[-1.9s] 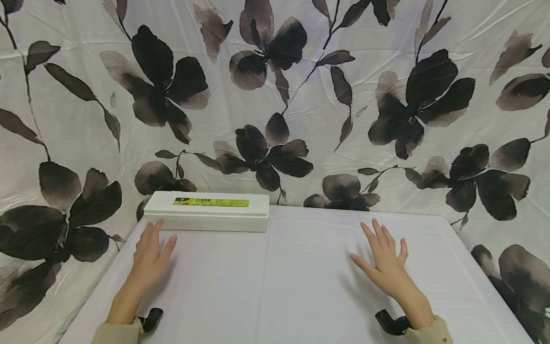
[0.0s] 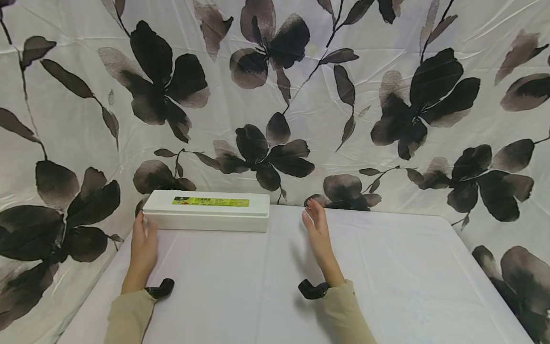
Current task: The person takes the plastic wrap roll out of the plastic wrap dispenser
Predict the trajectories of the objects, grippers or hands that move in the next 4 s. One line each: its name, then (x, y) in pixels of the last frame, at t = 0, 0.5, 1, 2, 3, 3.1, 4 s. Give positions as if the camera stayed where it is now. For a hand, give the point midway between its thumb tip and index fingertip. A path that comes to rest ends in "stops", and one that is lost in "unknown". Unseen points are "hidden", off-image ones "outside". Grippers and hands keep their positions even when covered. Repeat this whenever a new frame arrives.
white plastic wrap dispenser box: (206, 216) (206, 216) (207, 216) (207, 216) (209, 221) (209, 221) (216, 228)
white dispenser lid with green label: (208, 203) (208, 203) (209, 203) (208, 203) (210, 206) (210, 208) (218, 214)
left hand: (139, 215) (139, 213) (137, 213) (139, 214) (136, 221) (136, 222) (142, 230)
right hand: (299, 206) (283, 206) (261, 214) (258, 218) (260, 222) (261, 222) (269, 230)

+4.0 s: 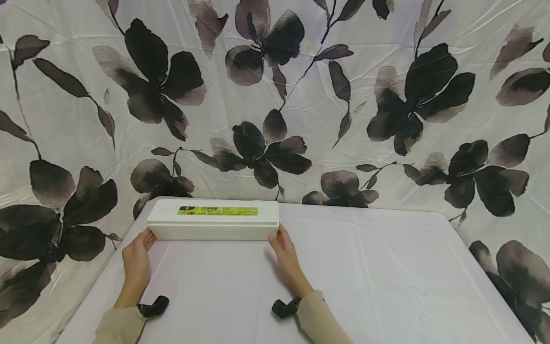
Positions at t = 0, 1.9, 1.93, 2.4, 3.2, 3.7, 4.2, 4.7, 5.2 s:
white plastic wrap dispenser box: (214, 226) (232, 239) (233, 239) (239, 244) (248, 251) (257, 255) (267, 258) (277, 262) (289, 266)
white dispenser lid with green label: (216, 212) (234, 226) (234, 226) (240, 231) (250, 237) (257, 241) (268, 245) (278, 249) (290, 253)
left hand: (140, 228) (157, 240) (157, 241) (159, 246) (167, 253) (173, 255) (182, 257) (192, 262) (204, 266)

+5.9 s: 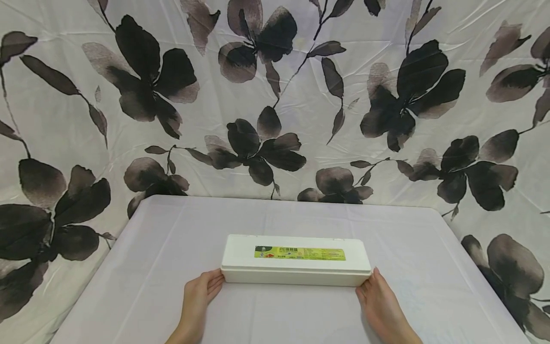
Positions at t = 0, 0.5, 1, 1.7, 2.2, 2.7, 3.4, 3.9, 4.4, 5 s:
left hand: (210, 268) (209, 267) (212, 270) (213, 262) (224, 255) stops
right hand: (360, 263) (359, 264) (358, 265) (362, 246) (341, 227) (299, 224) (274, 255) stops

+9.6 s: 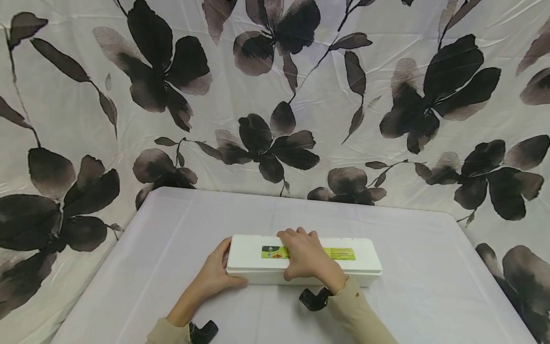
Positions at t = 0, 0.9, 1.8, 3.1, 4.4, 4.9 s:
white dispenser lid with green label: (305, 254) (306, 243) (332, 225) (404, 230) (470, 265) (484, 274)
right hand: (273, 254) (274, 246) (293, 223) (355, 218) (414, 244) (437, 248)

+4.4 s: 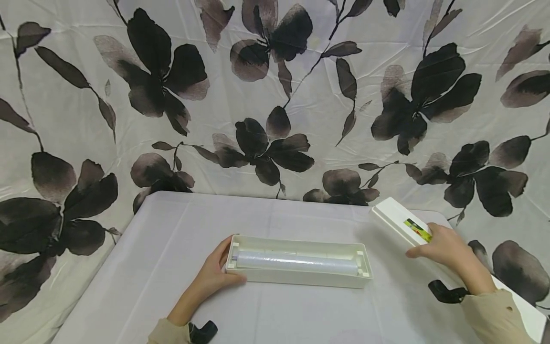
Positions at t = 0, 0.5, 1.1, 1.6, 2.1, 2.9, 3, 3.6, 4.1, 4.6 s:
white dispenser lid with green label: (455, 261) (469, 270) (478, 282) (478, 286) (477, 288) stops
right hand: (404, 241) (426, 245) (443, 261) (445, 262) (445, 264) (445, 262) (446, 260) (440, 243) (418, 228) (387, 220)

